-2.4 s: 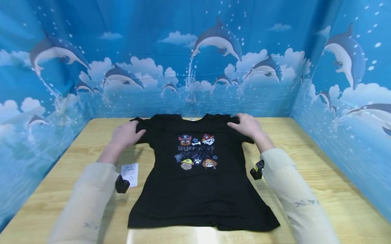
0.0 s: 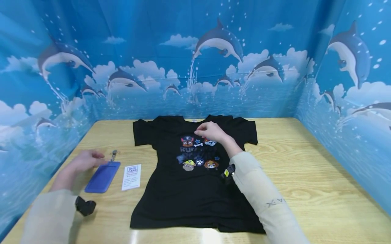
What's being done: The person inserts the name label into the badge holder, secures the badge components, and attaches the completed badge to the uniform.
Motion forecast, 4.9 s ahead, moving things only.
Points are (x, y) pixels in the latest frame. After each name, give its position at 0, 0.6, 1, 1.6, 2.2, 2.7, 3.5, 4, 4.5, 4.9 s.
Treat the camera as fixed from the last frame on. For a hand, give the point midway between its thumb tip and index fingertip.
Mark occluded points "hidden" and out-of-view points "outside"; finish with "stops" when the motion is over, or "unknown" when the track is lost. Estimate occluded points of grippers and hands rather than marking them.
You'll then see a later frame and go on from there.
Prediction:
blue badge holder: (103, 177) (102, 177) (103, 177) (104, 177) (103, 175) (103, 174) (111, 165) (124, 158) (140, 150) (149, 147)
left hand: (104, 160) (105, 165) (104, 167) (103, 168) (103, 164) (102, 160) (110, 147) (123, 141) (137, 135) (144, 132)
right hand: (195, 132) (189, 134) (191, 135) (183, 136) (174, 138) (166, 141) (154, 147) (151, 144) (153, 141) (156, 136)

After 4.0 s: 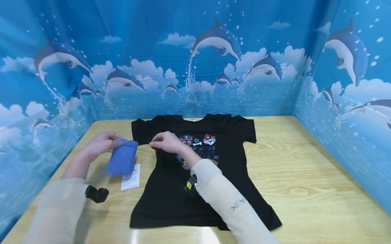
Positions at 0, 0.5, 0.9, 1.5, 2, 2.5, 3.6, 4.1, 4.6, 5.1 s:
blue badge holder: (122, 158) (136, 151) (145, 148) (156, 145) (165, 144) (173, 143) (190, 143) stops
left hand: (122, 141) (136, 135) (143, 132) (154, 130) (162, 129) (170, 129) (189, 129) (193, 129) stops
right hand: (150, 144) (151, 141) (154, 136) (165, 133) (173, 131) (180, 131) (195, 130) stops

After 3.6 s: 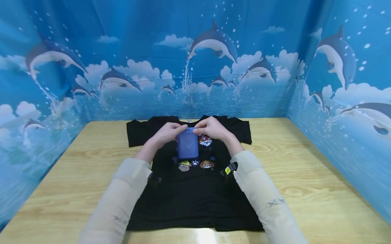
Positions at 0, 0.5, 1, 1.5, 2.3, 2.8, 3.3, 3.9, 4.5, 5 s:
blue badge holder: (188, 144) (191, 144) (191, 144) (189, 144) (187, 137) (186, 138) (188, 136) (185, 139) stops
metal badge clip: hidden hidden (192, 122) (192, 116) (191, 114) (194, 116) hidden hidden (194, 119) (195, 120)
left hand: (186, 130) (191, 131) (191, 129) (190, 128) (188, 122) (189, 123) stops
right hand: (192, 131) (196, 132) (196, 131) (195, 131) (196, 123) (192, 124) stops

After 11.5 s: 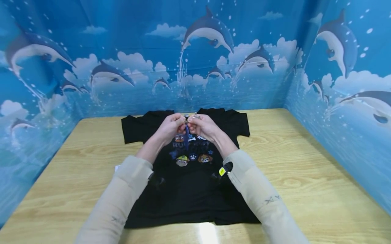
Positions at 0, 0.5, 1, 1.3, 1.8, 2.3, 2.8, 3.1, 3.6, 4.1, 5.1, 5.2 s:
blue badge holder: (186, 137) (186, 135) (186, 133) (185, 132) (182, 132) (182, 131) (180, 132) (179, 133) (180, 133) (180, 132) (181, 127) (180, 126)
left hand: (184, 121) (182, 120) (182, 118) (182, 117) (182, 116) (181, 116) (181, 117) (181, 116) (183, 118) (182, 119) (174, 115) (171, 116)

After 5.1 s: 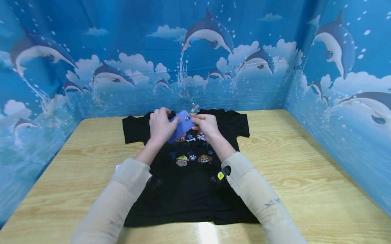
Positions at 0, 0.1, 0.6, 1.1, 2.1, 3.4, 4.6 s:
blue badge holder: (181, 127) (180, 126) (181, 125) (180, 125) (179, 126) (175, 119) (176, 127)
metal badge clip: (194, 109) (195, 109) (199, 108) (201, 112) (201, 114) (194, 129) (167, 180)
left hand: (174, 115) (171, 116) (166, 123) (166, 123) (164, 123) (159, 115) (161, 121)
right hand: (191, 117) (191, 117) (195, 116) (194, 118) (196, 118) (192, 135) (169, 184)

